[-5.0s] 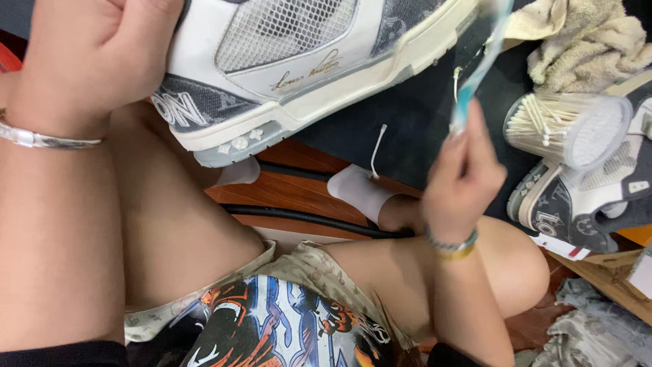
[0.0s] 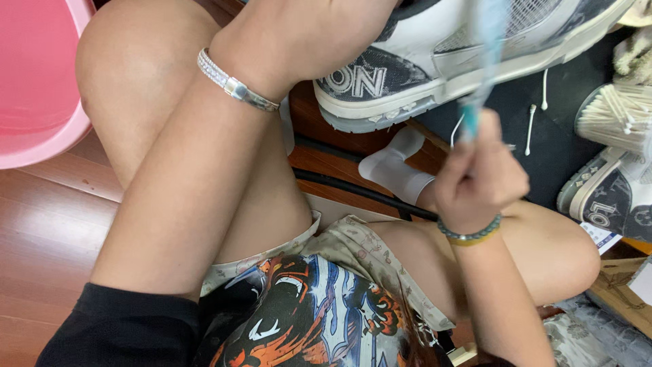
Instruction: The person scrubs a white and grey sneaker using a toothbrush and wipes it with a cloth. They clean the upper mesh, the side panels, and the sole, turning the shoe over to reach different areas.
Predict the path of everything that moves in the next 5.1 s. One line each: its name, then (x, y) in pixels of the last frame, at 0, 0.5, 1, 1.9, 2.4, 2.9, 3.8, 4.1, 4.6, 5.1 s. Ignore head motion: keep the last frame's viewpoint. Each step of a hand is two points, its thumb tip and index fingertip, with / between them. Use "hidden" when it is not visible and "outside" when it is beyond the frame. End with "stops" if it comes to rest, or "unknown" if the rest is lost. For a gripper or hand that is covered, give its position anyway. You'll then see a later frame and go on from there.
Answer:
white and grey sneaker: hidden hidden (479, 38) (495, 19) (477, 41) (438, 54) (450, 58) (448, 62) (462, 74) (474, 67)
white and teal toothbrush: (479, 92) outside (613, 120) (589, 142) stops
stained beige cloth: (634, 51) (634, 51) (634, 51) (596, 38) (562, 26) (499, 80) (490, 79) (497, 93) (504, 86) (576, 92)
right hand: (461, 137)/(466, 116) (551, 168)/(551, 141) (528, 132)/(533, 147) unknown

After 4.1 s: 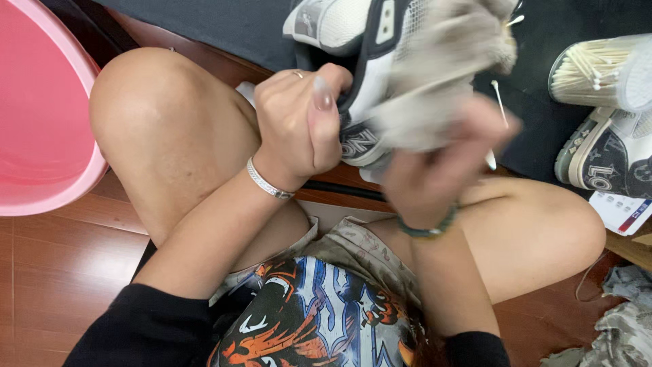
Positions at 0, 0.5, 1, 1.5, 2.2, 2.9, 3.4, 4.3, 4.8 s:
white and grey sneaker: (379, 51) (391, 59) (404, 51) (398, 39) (392, 42) (396, 22) (378, 34) (402, 25) (382, 31)
stained beige cloth: (443, 71) (463, 65) (536, 59) (463, 63) (450, 69) (432, 82) (448, 37) (547, 69) (609, 29)
left hand: (329, 84)/(341, 78) (288, 48)/(322, 53) (298, 38)/(325, 66) (312, 27)/(317, 69) (310, 27)/(311, 74) (313, 25)/(311, 69) (307, 27)/(307, 75) (308, 28)/(311, 70) (259, 10)/(273, 56)
right hand: (401, 127)/(413, 117) (426, 115)/(443, 116) (613, 65)/(642, 31) (453, 83)/(436, 74) (444, 96)/(429, 80) (419, 99)/(430, 68) (480, 74)/(477, 29) (592, 55)/(596, 12) outside

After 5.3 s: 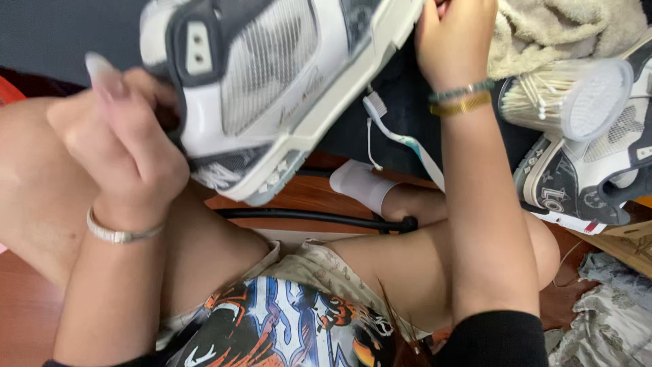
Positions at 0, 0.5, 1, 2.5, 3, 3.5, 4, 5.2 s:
white and grey sneaker: (280, 76) (308, 65) (298, 62) (299, 65) (301, 68) (295, 75) (303, 71) (277, 56)
white cotton swab: hidden (380, 50) (366, 20) (363, 41) (371, 62) (398, 21) (379, 33) (462, 45)
left hand: (105, 79)/(169, 121) (183, 98)/(194, 134) (204, 122)/(205, 145) (209, 127)/(211, 149) (190, 109)/(198, 142) (187, 112)/(189, 147) (215, 126)/(212, 152) (129, 36)/(157, 97)

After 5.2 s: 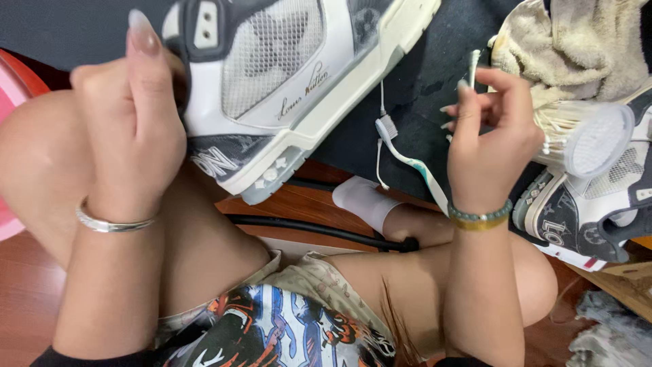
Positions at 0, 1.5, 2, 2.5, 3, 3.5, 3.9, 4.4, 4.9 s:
white and grey sneaker: (290, 71) (319, 95) (306, 97) (301, 93) (256, 30) (267, 60) (270, 50) (263, 42) (263, 50)
white and teal toothbrush: (413, 163) (413, 163) (413, 163) (413, 163) (410, 161) (435, 126) (383, 135) (417, 100) (407, 89)
stained beige cloth: (570, 53) (571, 25) (504, 49) (511, 63) (495, 64) stops
white cotton swab: (473, 71) (419, 106) stops
left hand: (152, 45)/(172, 104) (246, 115)/(199, 141) (250, 142)/(184, 162) (248, 150)/(174, 169) (238, 126)/(189, 147) (216, 147)/(196, 136) (272, 162)/(196, 62) (286, 129)/(276, 28) (285, 122)/(284, 9)
right hand: (469, 85)/(476, 78) (506, 65)/(561, 30) (485, 92)/(491, 86) (584, 58)/(588, 53) (413, 180)/(435, 165) (443, 147)/(451, 142) (393, 145)/(402, 147) (404, 144)/(403, 135) (392, 119)/(398, 119)

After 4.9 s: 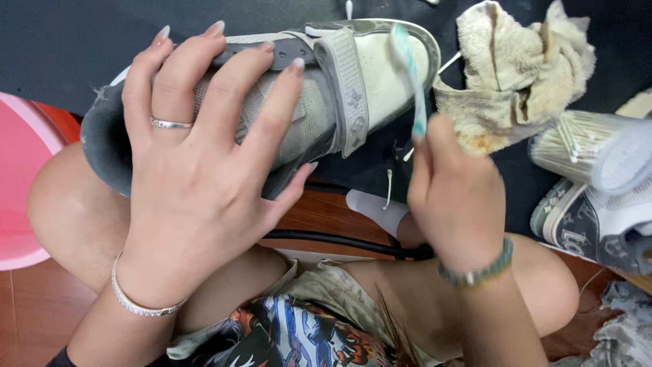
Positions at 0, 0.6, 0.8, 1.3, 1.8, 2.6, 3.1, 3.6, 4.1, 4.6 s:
white and grey sneaker: (275, 107) (279, 106) (277, 114) (279, 113) (278, 109) (288, 110) (278, 122) (279, 124) (280, 116) (283, 106)
white and teal toothbrush: (419, 107) (425, 109) (384, 168) (411, 155) (417, 143) (380, 159) (499, 135) (535, 118) stops
stained beige cloth: (512, 76) (512, 76) (512, 76) (512, 76) (512, 76) (512, 76) (512, 76) (530, 65) (478, 64) (518, 59)
left hand: (297, 165)/(296, 70) (296, 163)/(280, 69) (287, 164)/(276, 67) (279, 167)/(276, 81) (276, 169)/(274, 85) (275, 167)/(274, 87) (298, 184)/(298, 83) (302, 185)/(309, 84) (309, 178)/(307, 79) (306, 175)/(305, 76)
right hand: (404, 148)/(411, 149) (411, 153)/(419, 158) (393, 174)/(400, 178) (407, 166)/(415, 176) (405, 158)/(411, 174) (388, 174)/(393, 185) (500, 146)/(521, 146) (632, 35)/(645, 7) (383, 104)/(388, 86) outside

